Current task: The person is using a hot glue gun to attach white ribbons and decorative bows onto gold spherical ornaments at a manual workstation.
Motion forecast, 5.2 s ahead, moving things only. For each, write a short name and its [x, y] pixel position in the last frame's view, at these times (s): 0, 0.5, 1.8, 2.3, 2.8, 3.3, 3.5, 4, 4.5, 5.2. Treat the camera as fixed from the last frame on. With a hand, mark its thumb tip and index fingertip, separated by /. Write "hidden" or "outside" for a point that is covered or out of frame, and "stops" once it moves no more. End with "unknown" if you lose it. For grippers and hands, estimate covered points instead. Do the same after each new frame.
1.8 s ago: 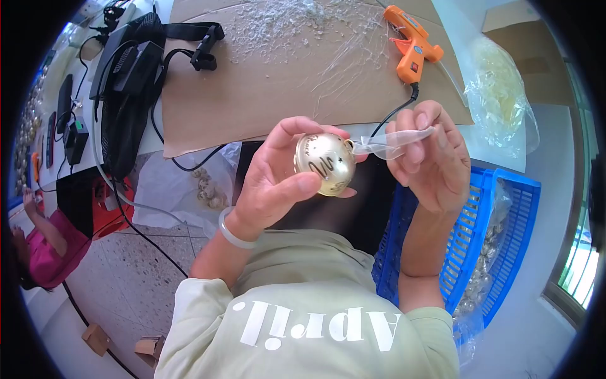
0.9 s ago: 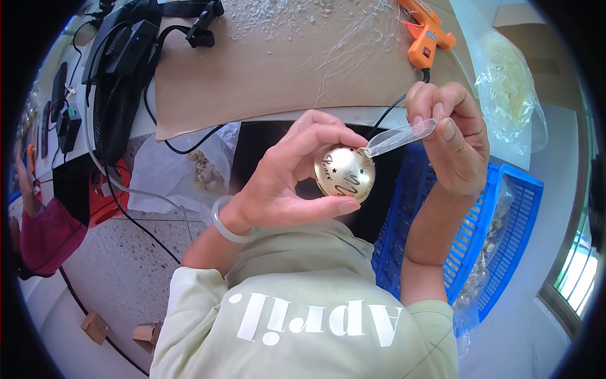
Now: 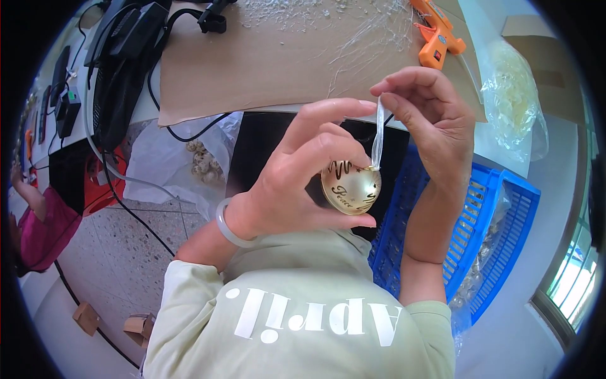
gold bell ornament with ribbon loop: [351, 186] [338, 161] [318, 145] [319, 145] [319, 144] [318, 147] [315, 147] [285, 129] [311, 156] [333, 165]
orange hot glue gun: [437, 33] [437, 33] [425, 145] [422, 145] [426, 143] [424, 146] [421, 146] [478, 84] [453, 46] [453, 46]
left hand: [368, 221]/[368, 153] [357, 192]/[345, 132] [345, 178]/[321, 114] [347, 179]/[322, 114] [347, 179]/[323, 114] [346, 180]/[322, 116] [344, 178]/[319, 116] [318, 163]/[274, 102] [328, 185]/[308, 129] [345, 196]/[335, 143]
right hand: [388, 96]/[393, 78] [435, 39]/[451, 56] [432, 189]/[414, 156] [428, 188]/[413, 156] [425, 187]/[420, 157] [426, 192]/[418, 159] [425, 190]/[416, 159] [479, 111]/[453, 99] [508, 111]/[502, 102] [505, 109]/[506, 102]

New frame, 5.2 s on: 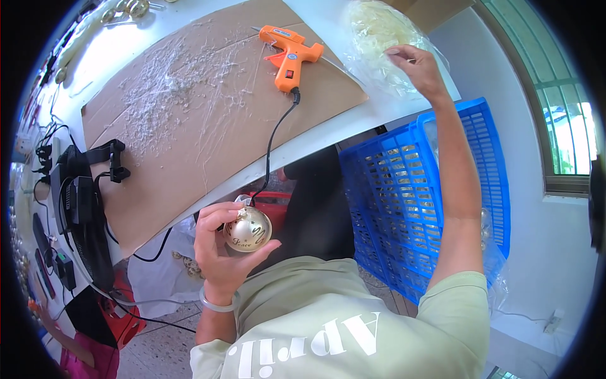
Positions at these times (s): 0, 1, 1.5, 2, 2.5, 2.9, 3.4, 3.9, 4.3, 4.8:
gold bell ornament with ribbon loop: [248, 229] [242, 231] [243, 234] [241, 234] [243, 234] [242, 234] [242, 233] [235, 237] [235, 239] [239, 245]
white ribbon bow: hidden [262, 212] [254, 214] [249, 212] [254, 210] [252, 211] [252, 209] [253, 216] [257, 219] [268, 233]
left hand: [277, 244]/[236, 214] [279, 236]/[240, 205] [281, 241]/[241, 211] [277, 240]/[237, 211] [278, 238]/[238, 209] [275, 234]/[239, 211] [276, 235]/[236, 210] [277, 240]/[219, 212] [276, 240]/[214, 212] [277, 245]/[217, 220]
right hand: [387, 60]/[385, 52] [278, 208]/[271, 201] [265, 213]/[261, 194] [284, 219]/[263, 222] [286, 221]/[257, 223] [282, 224]/[254, 218] [283, 230]/[259, 223] [286, 231]/[259, 221] [293, 236]/[268, 232] [294, 245]/[274, 242]

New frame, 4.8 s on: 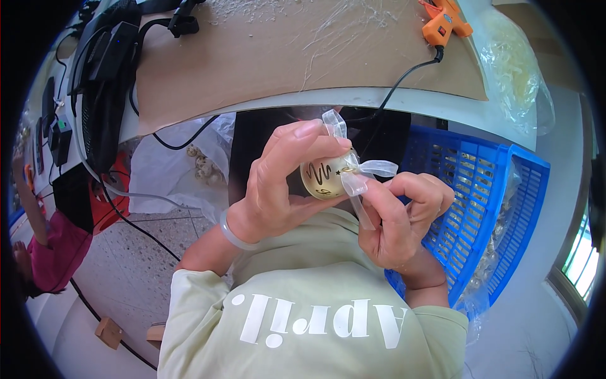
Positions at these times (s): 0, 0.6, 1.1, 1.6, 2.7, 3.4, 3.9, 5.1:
gold bell ornament with ribbon loop: [328, 172] [332, 179] [328, 181] [225, 165] [191, 164] hidden hidden hidden
gold bell ornament with ribbon loop: hidden hidden hidden hidden [521, 232] [368, 133] [327, 129] [341, 169]
white ribbon bow: [359, 172] [349, 164] [345, 169] [230, 171] hidden hidden hidden hidden
left hand: [350, 189]/[320, 128] [350, 207]/[308, 99] [349, 203]/[307, 104] [233, 171]/[184, 134] [225, 203]/[224, 190] [323, 140]/[316, 97] [323, 154]/[323, 79] [346, 199]/[359, 142]
right hand: [373, 199]/[364, 187] [374, 187]/[378, 165] [367, 188]/[355, 178] [530, 217]/[540, 216] [522, 227]/[522, 224] [341, 165]/[395, 91] [381, 151]/[415, 90] [451, 177]/[443, 153]

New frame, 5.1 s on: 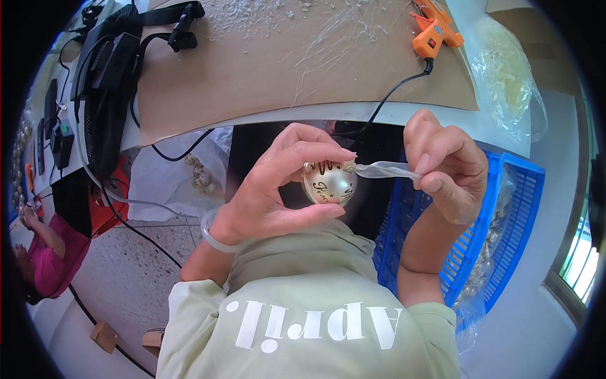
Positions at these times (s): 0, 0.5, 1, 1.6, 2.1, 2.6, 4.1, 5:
gold bell ornament with ribbon loop: [329, 182] [334, 192] [336, 203] [331, 200] [308, 160] [295, 152] [301, 162] [297, 158]
orange hot glue gun: [435, 27] [435, 27] [435, 27] [435, 27] [431, 19] [476, 109] [413, 142] [453, 52]
left hand: [336, 210]/[347, 156] [340, 224]/[351, 172] [339, 239]/[346, 181] [340, 245]/[338, 175] [322, 193]/[302, 130] [310, 184]/[290, 117] [317, 195]/[299, 128] [311, 194]/[284, 131]
right hand: [433, 189]/[427, 166] [430, 157]/[427, 134] [389, 112]/[388, 92] [345, 119]/[347, 106] [421, 35]/[447, 44] [467, 163]/[460, 115] [415, 195]/[412, 149] [455, 74]/[435, 64]

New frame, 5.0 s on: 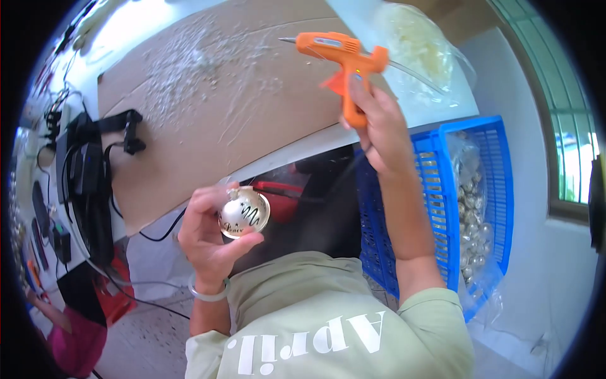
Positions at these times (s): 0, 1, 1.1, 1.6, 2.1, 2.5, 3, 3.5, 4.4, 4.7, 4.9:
gold bell ornament with ribbon loop: [243, 213] [263, 218] [268, 214] [269, 217] [272, 226] [272, 227] [270, 225] [270, 226] [267, 231] [213, 238] [185, 254]
orange hot glue gun: [347, 63] [330, 56] stops
white ribbon bow: hidden [436, 86] [440, 87] [318, 218] [279, 208] [276, 205] [277, 204] [278, 204] [273, 209] [229, 246] hidden
left hand: [264, 238]/[226, 195] [282, 244]/[251, 197] [284, 241]/[253, 195] [291, 239]/[263, 194] [296, 249]/[270, 203] [296, 249]/[270, 203] [294, 249]/[268, 202] [296, 248]/[267, 203] [290, 256]/[261, 209] [220, 260]/[191, 221] [182, 270]/[165, 245]
right hand: [354, 82]/[338, 81] [442, 83]/[438, 79] [441, 82]/[435, 78] [324, 207]/[318, 193] [293, 210]/[292, 200] [292, 208]/[292, 198] [307, 214]/[281, 215] [305, 211]/[281, 211] [301, 221]/[281, 215] [483, 162]/[494, 150] [460, 170]/[457, 166]

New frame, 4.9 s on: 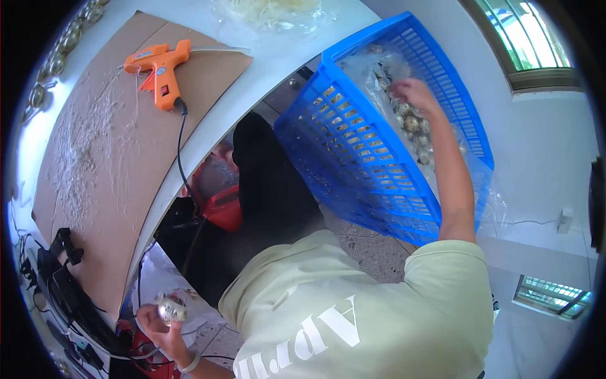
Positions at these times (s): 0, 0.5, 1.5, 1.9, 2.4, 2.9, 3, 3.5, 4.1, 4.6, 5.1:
gold bell ornament with ribbon loop: hidden hidden [157, 250] [157, 254] [191, 265] [195, 272] [193, 274] [203, 271] [203, 270] [175, 268] [165, 260]
orange hot glue gun: [160, 68] [160, 68] [160, 68] [160, 68] [160, 68] [160, 68] [160, 68] [160, 68] [160, 68] [153, 71] [186, 25]
left hand: [176, 324]/[153, 311] [183, 328]/[168, 323] [171, 257]/[134, 225] [183, 259]/[147, 237] [214, 270]/[196, 238] [223, 274]/[199, 247] [224, 275]/[198, 247] [244, 290]/[201, 247] [236, 283]/[188, 254] [212, 276]/[158, 259] [189, 262]/[145, 251]
right hand: [390, 84]/[384, 81] [385, 106]/[382, 96] [190, 254]/[168, 224] [218, 267]/[205, 253] [247, 239]/[225, 206] [220, 218]/[188, 189] [201, 215]/[173, 188] [166, 191]/[145, 177] [164, 194]/[150, 177] [149, 114]/[162, 93] [173, 70]/[186, 52]

